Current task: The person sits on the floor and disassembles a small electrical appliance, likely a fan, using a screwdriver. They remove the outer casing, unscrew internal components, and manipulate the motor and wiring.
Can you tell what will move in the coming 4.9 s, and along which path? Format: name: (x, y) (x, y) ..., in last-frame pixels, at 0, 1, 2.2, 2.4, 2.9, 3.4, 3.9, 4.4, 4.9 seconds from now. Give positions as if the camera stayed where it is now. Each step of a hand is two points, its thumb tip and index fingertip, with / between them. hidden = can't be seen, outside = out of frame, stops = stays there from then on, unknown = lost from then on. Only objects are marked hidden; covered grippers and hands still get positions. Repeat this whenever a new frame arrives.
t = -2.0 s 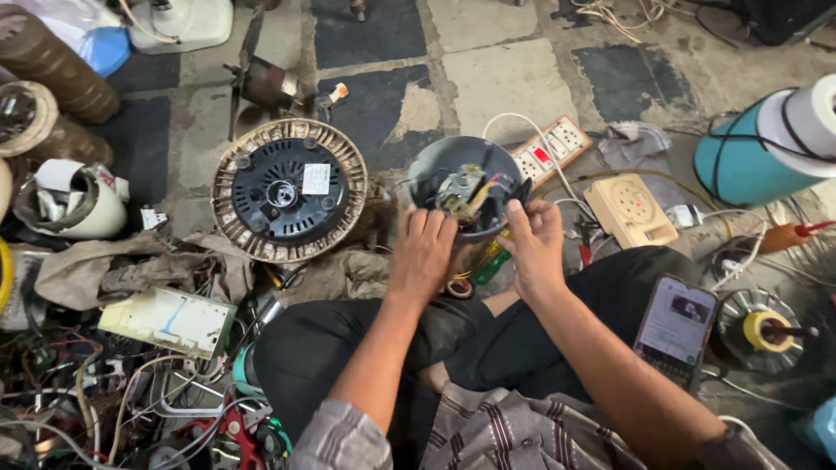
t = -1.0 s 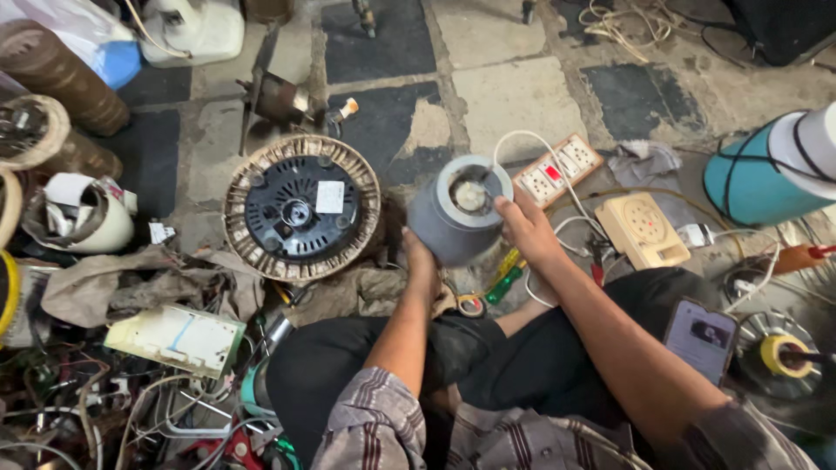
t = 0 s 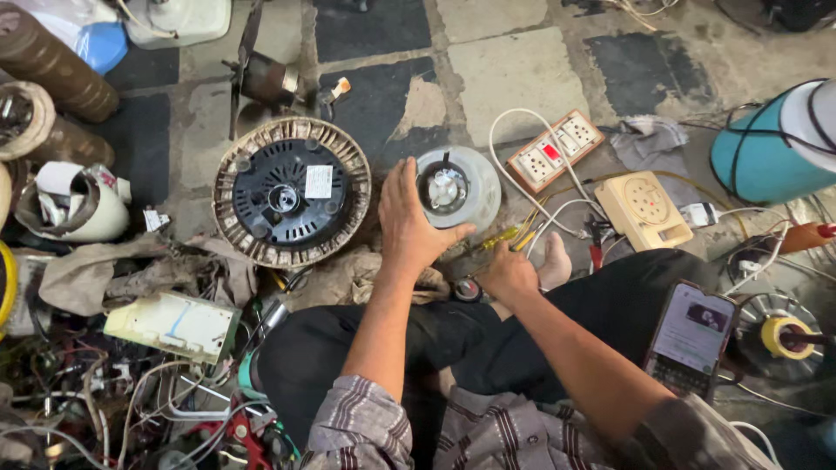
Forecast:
grey plastic appliance housing: (455, 193) (430, 236) (428, 224) (426, 225) (423, 229) (419, 222) (409, 217) (402, 226) (426, 227)
green-handled screwdriver: (517, 245) (502, 245) (444, 222) (448, 224) (452, 227) (432, 221) (434, 225) (470, 217) (454, 183)
off-white plastic coupler: (443, 189) (423, 221) (428, 217) (427, 217) (418, 218) (418, 216) (401, 209) (364, 208) (356, 274)
left hand: (471, 227)/(407, 158) (444, 256)/(406, 186) (448, 254)/(418, 206) (449, 255)/(418, 205) (443, 251)/(408, 203) (440, 254)/(401, 209) (431, 244)/(394, 208) (372, 209)/(354, 197) (431, 251)/(408, 215)
right hand: (488, 268)/(502, 256) (530, 266)/(505, 231) (499, 225)/(465, 223) (507, 240)/(472, 224) (489, 273)/(469, 238) (484, 226)/(460, 229) (488, 265)/(457, 224) (468, 248)/(479, 233) (436, 211)/(454, 199)

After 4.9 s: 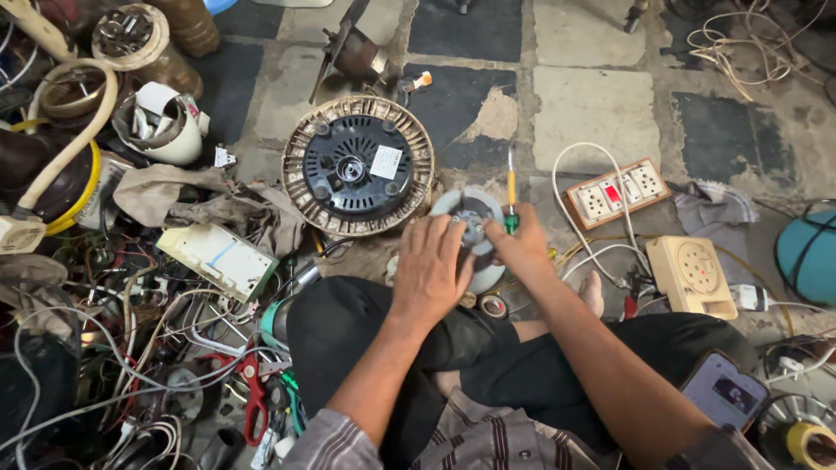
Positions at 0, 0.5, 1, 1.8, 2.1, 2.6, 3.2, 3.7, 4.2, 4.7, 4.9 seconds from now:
grey plastic appliance housing: (473, 235) (464, 236) (465, 231) (461, 229) (458, 229) (448, 232) (461, 231) stops
green-handled screwdriver: (511, 198) (567, 221) (490, 207) (482, 217) (473, 207) (475, 211) (468, 207) (478, 198) (473, 201) (477, 204) (467, 207)
left hand: (472, 260)/(459, 220) (485, 255)/(432, 207) (492, 247)/(436, 208) (492, 247)/(437, 208) (492, 245)/(440, 203) (488, 244)/(441, 202) (500, 249)/(442, 202) (500, 249)/(443, 201) (500, 250)/(445, 202) (499, 250)/(445, 201) (485, 246)/(456, 195)
right hand: (484, 221)/(503, 213) (587, 252)/(587, 212) (495, 209)/(511, 168) (489, 227)/(482, 204) (497, 167)/(473, 159) (495, 172)/(468, 194) (475, 220)/(458, 195) (476, 216)/(474, 180) (478, 209)/(457, 183) (472, 208)/(465, 186) (463, 201)/(463, 174)

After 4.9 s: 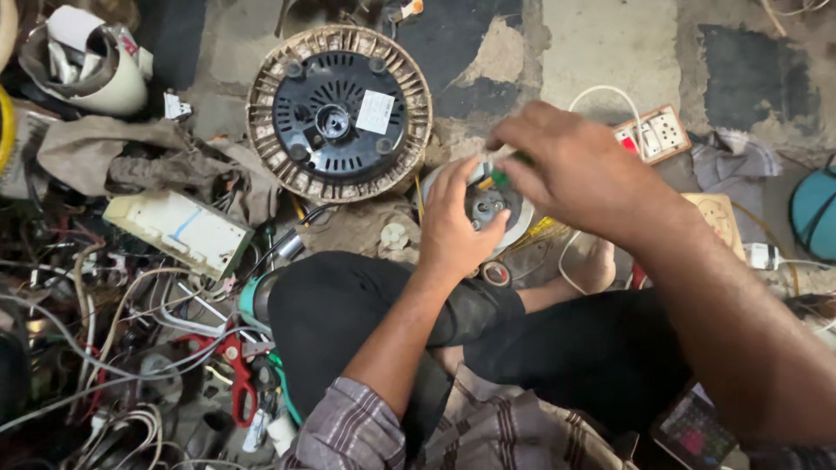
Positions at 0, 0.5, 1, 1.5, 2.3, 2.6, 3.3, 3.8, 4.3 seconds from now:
green-handled screwdriver: (499, 176) (504, 175) (500, 175) (554, 163) (552, 202) (553, 202) (528, 227) (533, 190) (524, 193)
left hand: (503, 216)/(475, 157) (493, 210)/(475, 177) (491, 210)/(476, 176) (494, 212)/(474, 176) (448, 208)/(458, 176) (448, 208)/(458, 177) (449, 206)/(458, 174) (451, 198)/(459, 167) (452, 197)/(459, 167)
right hand: (496, 169)/(496, 135) (505, 193)/(516, 153) (499, 198)/(501, 148) (579, 165)/(588, 123) (567, 208)/(572, 169) (566, 210)/(572, 171) (524, 238)/(530, 219) (568, 141)/(543, 141) (524, 173)/(521, 159)

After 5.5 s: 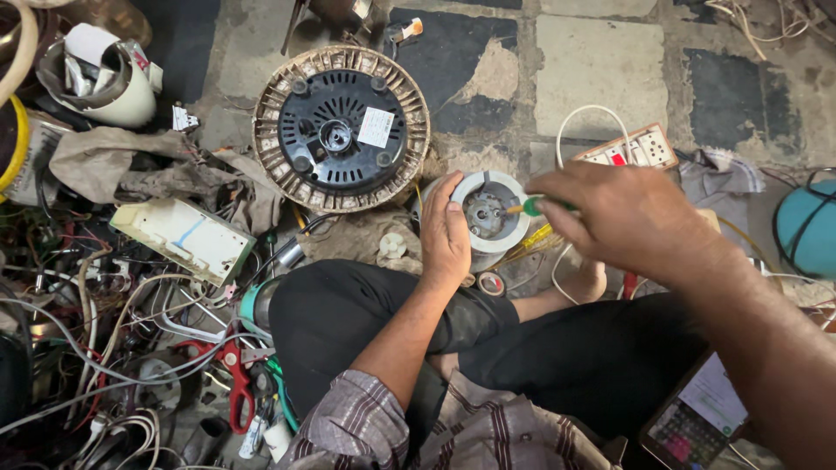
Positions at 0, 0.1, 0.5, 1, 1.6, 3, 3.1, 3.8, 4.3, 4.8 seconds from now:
green-handled screwdriver: (533, 206) (536, 203) (541, 204) (544, 200) (557, 193) (501, 228) (503, 224) (517, 218) (505, 227) (515, 226)
right hand: (534, 212)/(530, 184) (539, 223)/(541, 178) (550, 211)/(547, 173) (546, 221)/(552, 162) (581, 195)/(579, 171) (512, 218)/(493, 231) (529, 200)/(506, 195) (529, 230)/(524, 210) (520, 242)/(510, 213) (511, 247)/(514, 200)

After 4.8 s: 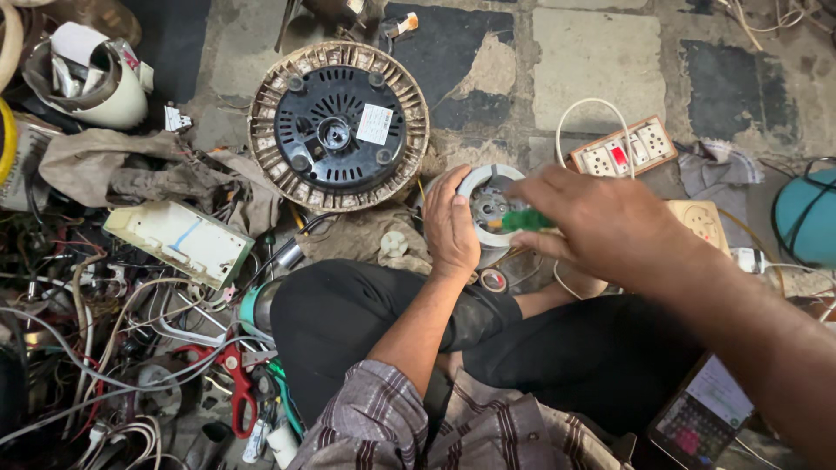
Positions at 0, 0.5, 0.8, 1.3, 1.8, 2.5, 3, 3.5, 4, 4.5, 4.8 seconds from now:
grey plastic appliance housing: (489, 208) (489, 220) (491, 209) (527, 199) (590, 181) (591, 223) (554, 212) (659, 66) (549, 59) (541, 67) (550, 71)
green-handled screwdriver: (517, 221) (505, 223) (502, 211) (588, 190) (682, 186) hidden hidden (558, 229) stops
left hand: (460, 196)/(465, 167) (508, 283)/(448, 193) (510, 240)/(461, 166) (546, 239)/(486, 162) (561, 221)/(513, 128) (486, 173)/(524, 184) (500, 204)/(524, 206) (399, 222)/(394, 208) (382, 218)/(375, 207) (402, 218)/(393, 210) (405, 219)/(406, 216)
right hand: (513, 242)/(515, 194) (513, 233)/(507, 201) (509, 231)/(508, 186) (622, 191)/(627, 153) (741, 221)/(732, 224) (650, 230)/(606, 213) (612, 217)/(621, 185) (668, 129)/(676, 104) (564, 103)/(574, 94) (569, 94)/(575, 98) (510, 180)/(513, 165)

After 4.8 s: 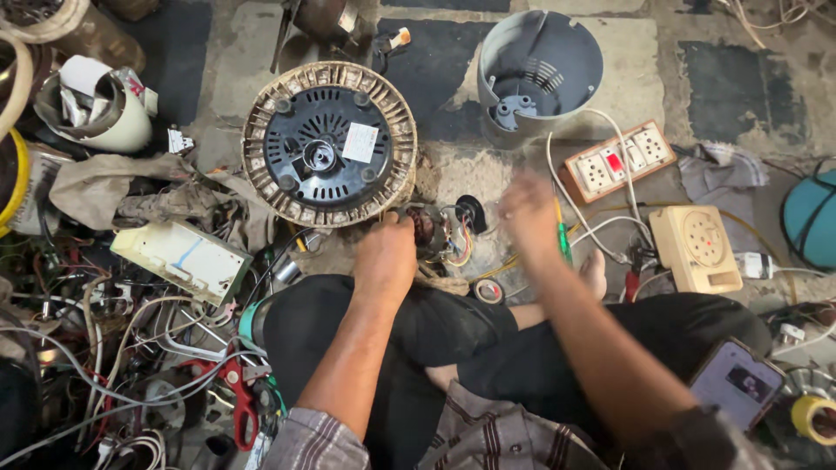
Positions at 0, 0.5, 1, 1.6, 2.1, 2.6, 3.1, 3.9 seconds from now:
small electric motor with wires: (428, 230) (427, 227) (501, 239) (512, 238) (539, 231) (571, 236) (584, 234) (556, 243)
black round motor mounting cap: (402, 218) (414, 208) (502, 227) (488, 234) (431, 216) (460, 149) hidden hidden
left hand: (403, 235)/(404, 231) (423, 235)/(418, 230) (503, 280)/(480, 207) (505, 263)/(483, 214) (483, 227)/(431, 202) (478, 170)/(447, 132) (564, 294)/(525, 207) (552, 292)/(509, 202)
right hand: (511, 189)/(514, 173) (423, 243)/(432, 190) (481, 263)/(521, 190) (501, 270)/(529, 201) (522, 266)/(575, 201) (541, 269)/(603, 211) (641, 248)/(612, 209) (594, 272)/(571, 230)

